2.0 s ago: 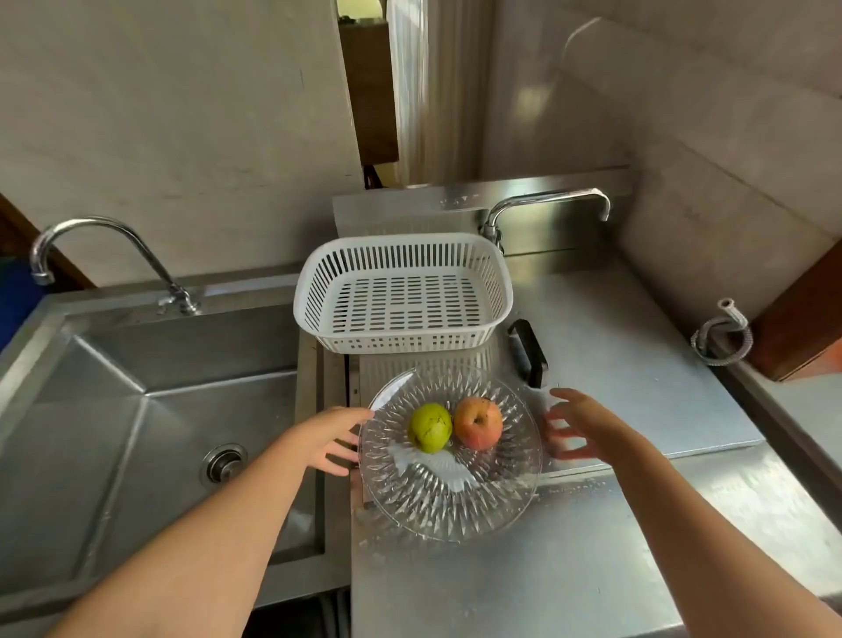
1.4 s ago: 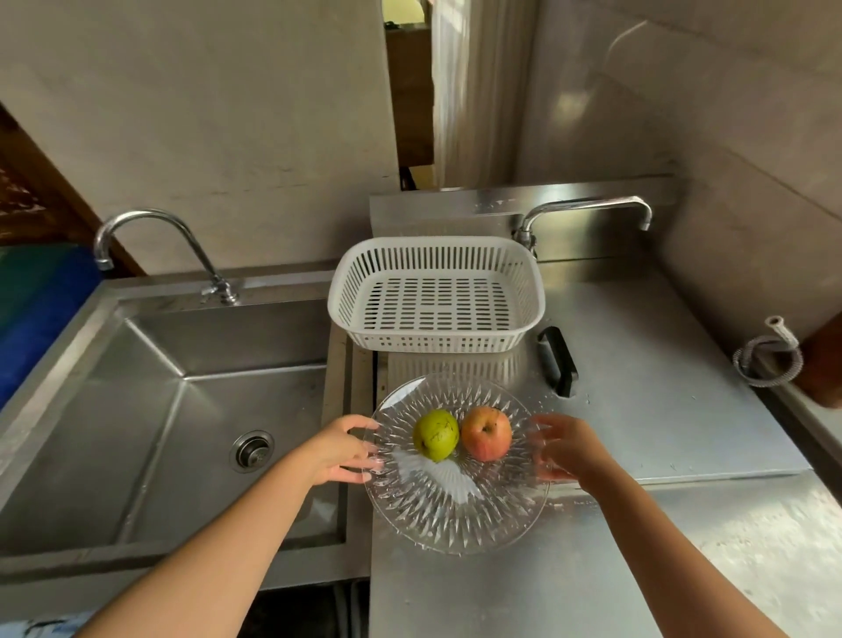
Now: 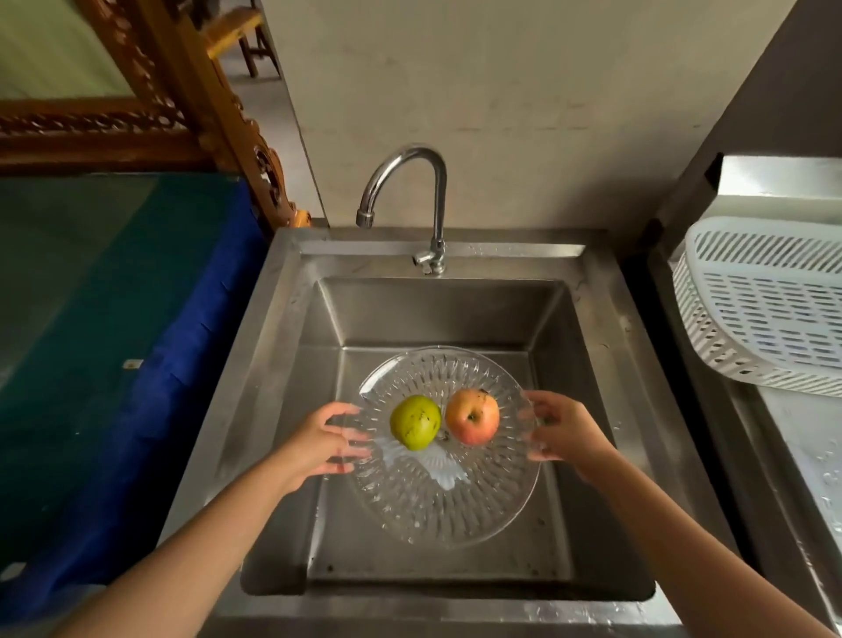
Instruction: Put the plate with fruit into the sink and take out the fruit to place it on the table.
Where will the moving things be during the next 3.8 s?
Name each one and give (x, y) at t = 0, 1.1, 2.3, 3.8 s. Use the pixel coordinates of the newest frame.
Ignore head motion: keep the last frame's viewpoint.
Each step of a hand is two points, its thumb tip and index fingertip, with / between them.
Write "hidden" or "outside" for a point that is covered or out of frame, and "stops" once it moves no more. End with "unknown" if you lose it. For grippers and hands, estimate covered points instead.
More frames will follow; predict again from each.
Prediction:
clear glass plate: (443, 446) (429, 453) (418, 437) hidden
red-yellow apple: (472, 416) (447, 438) (439, 407) (67, 386)
green apple: (416, 421) (414, 443) (381, 402) outside
left hand: (352, 452)/(363, 414) (370, 456)/(378, 439) (394, 416)/(380, 388) outside
right hand: (530, 442)/(514, 396) (476, 446)/(475, 425) (427, 419)/(440, 390) (52, 410)/(66, 333)

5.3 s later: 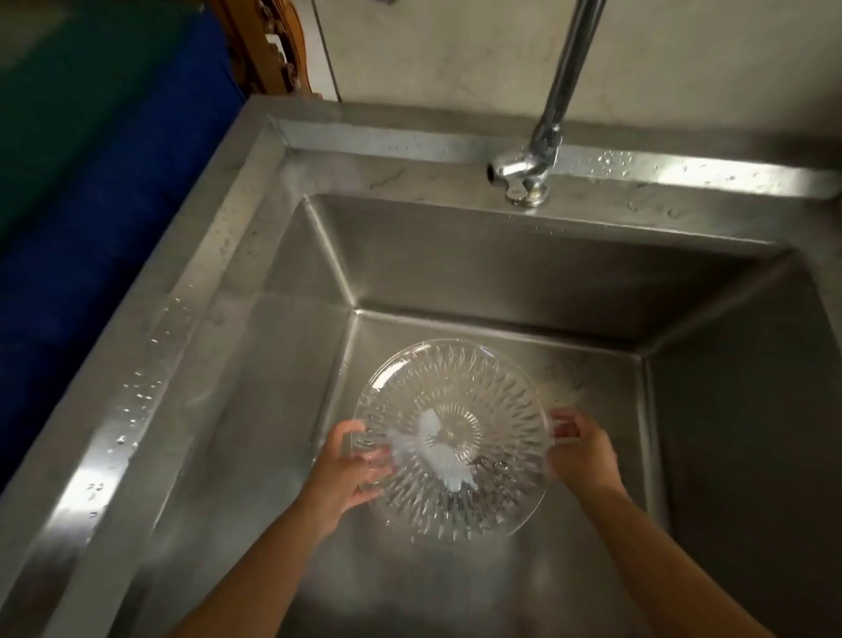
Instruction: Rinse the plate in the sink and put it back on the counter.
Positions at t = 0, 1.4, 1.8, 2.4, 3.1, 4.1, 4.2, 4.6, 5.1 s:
clear glass plate: (450, 438) (419, 350) (333, 236) (415, 308) (342, 313) (435, 344) (471, 366) hidden hidden
left hand: (377, 459)/(372, 426) (321, 419)/(314, 369) (142, 224)/(156, 100) (307, 387)/(311, 359) (220, 339)/(223, 305) (277, 397)/(276, 344) (291, 407)/(284, 364) (357, 432)/(427, 259) unknown
right hand: (550, 449)/(543, 416) (528, 266)/(508, 247) (458, 304)/(451, 291) (568, 244)/(543, 218) (508, 145)/(510, 161) (643, 375)/(638, 337) (713, 418)/(723, 381) unknown

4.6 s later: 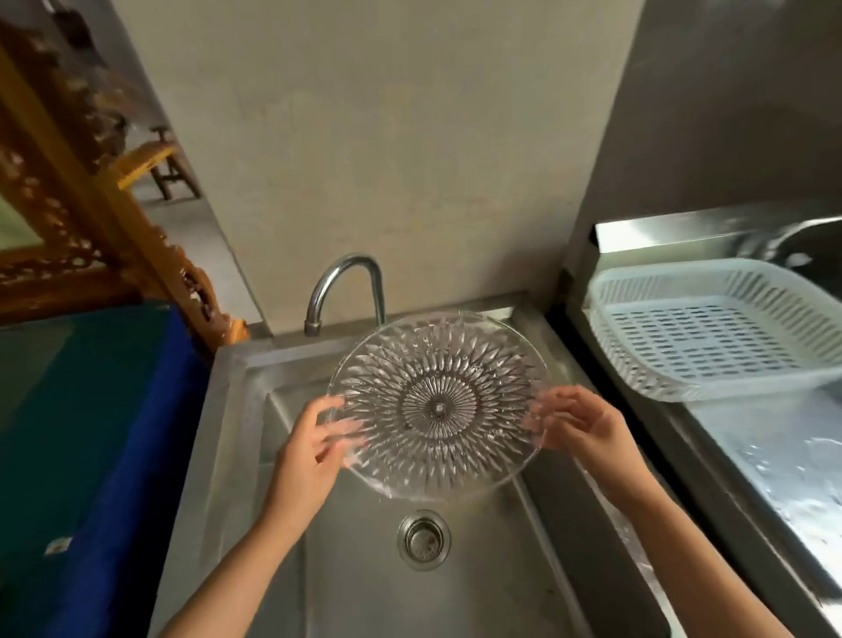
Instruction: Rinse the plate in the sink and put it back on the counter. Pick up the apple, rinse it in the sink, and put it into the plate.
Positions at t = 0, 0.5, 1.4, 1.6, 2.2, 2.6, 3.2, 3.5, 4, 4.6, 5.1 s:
clear glass plate: (438, 405) (726, 502) (827, 503) (835, 491) stops
red-yellow apple: outside outside outside outside outside outside outside outside (183, 490) (341, 435) (335, 425)
left hand: (349, 440)/(353, 401) (604, 476)/(585, 432) (711, 489)/(681, 445) (715, 479)/(675, 444) (492, 498)/(461, 465) outside outside outside (167, 505)/(186, 491) (328, 434)/(338, 436) (326, 422)/(328, 423)
right hand: (550, 427)/(542, 401) outside outside outside (618, 471)/(599, 440) (283, 597)/(270, 560) outside outside (187, 506)/(179, 468) (380, 364)/(376, 372) (372, 348)/(366, 350)

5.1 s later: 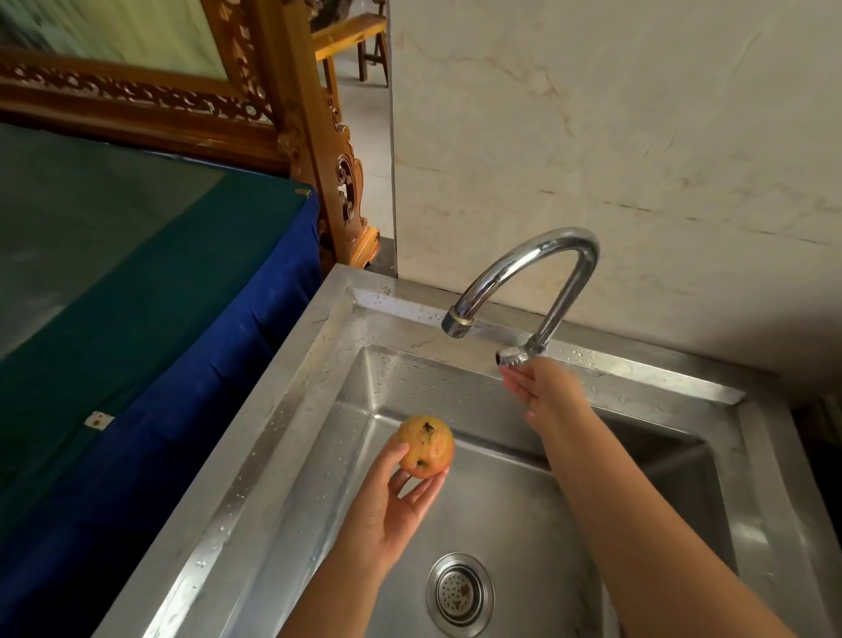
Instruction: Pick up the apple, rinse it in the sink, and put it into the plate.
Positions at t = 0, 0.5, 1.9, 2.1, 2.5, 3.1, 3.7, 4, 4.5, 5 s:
red-yellow apple: (424, 446) (421, 396) (431, 380) (420, 387) (416, 392) (528, 470) outside hidden outside hidden
left hand: (414, 448)/(416, 437) (427, 419)/(412, 365) (444, 416)/(421, 354) (434, 418)/(415, 368) (429, 420)/(412, 378) (542, 508)/(534, 427) outside outside outside unknown
right hand: (517, 365)/(506, 361) (443, 398)/(428, 381) (456, 364)/(396, 378) (467, 360)/(427, 396) (511, 359)/(503, 371) (535, 478)/(530, 452) outside unknown

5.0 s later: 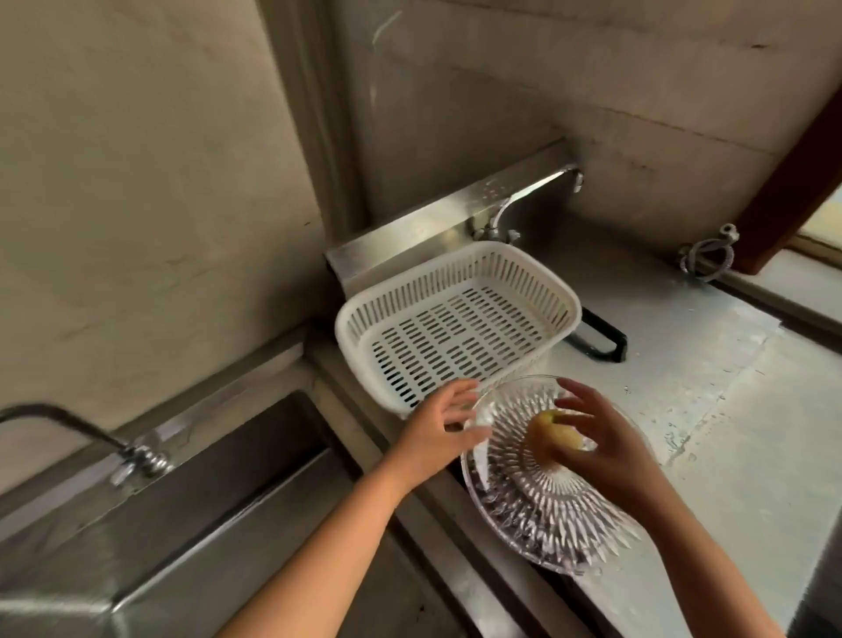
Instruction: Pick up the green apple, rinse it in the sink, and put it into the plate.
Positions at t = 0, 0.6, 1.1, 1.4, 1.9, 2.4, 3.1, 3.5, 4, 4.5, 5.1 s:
green apple: hidden outside outside outside outside (51, 593) (33, 583) (4, 588) outside outside outside
chrome faucet handle: (132, 466) (132, 466) (132, 466) (132, 466) (132, 466) (132, 466) (100, 482) (60, 500) (60, 500) (60, 500) (95, 485)
left hand: (493, 428)/(483, 379) outside outside outside outside (53, 616)/(49, 584) (59, 596)/(8, 580) (38, 593)/outside (2, 596)/outside (1, 598)/outside (29, 577)/outside
right hand: (540, 453)/(551, 381) outside outside outside outside (137, 489)/(131, 501) (99, 477)/(97, 481) outside/(13, 555) outside (8, 571)/outside (91, 483)/(118, 494)

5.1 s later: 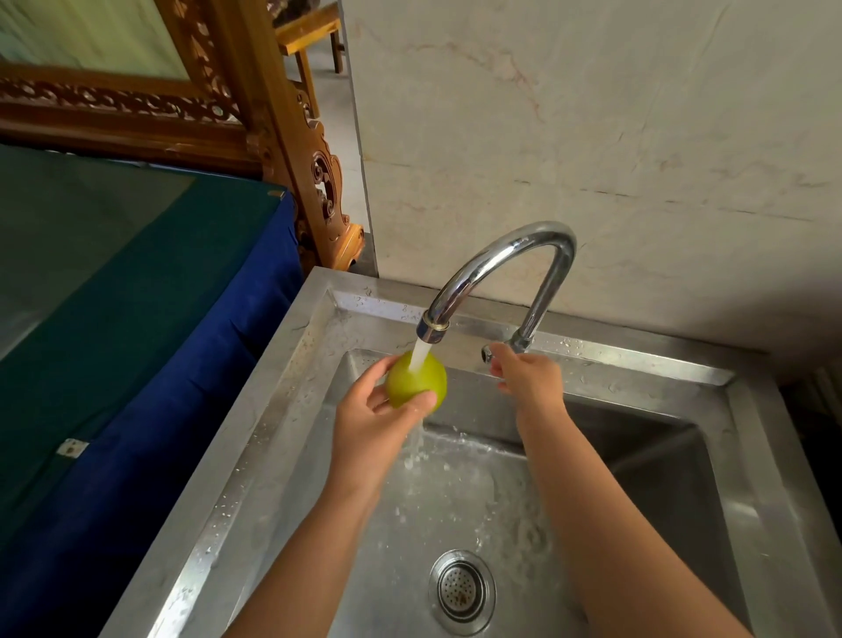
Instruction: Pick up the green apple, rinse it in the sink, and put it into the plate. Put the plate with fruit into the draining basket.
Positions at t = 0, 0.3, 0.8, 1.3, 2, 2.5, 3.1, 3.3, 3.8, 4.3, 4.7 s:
green apple: (416, 381) (412, 386) (412, 383) (426, 432) hidden hidden hidden outside outside outside outside
left hand: (433, 401)/(413, 361) (424, 401)/(405, 362) (420, 399)/(401, 358) (443, 448)/(423, 391) unknown
right hand: (492, 347)/(491, 373) (491, 340)/(491, 365) (490, 372)/(478, 376) (445, 465)/(443, 390) unknown

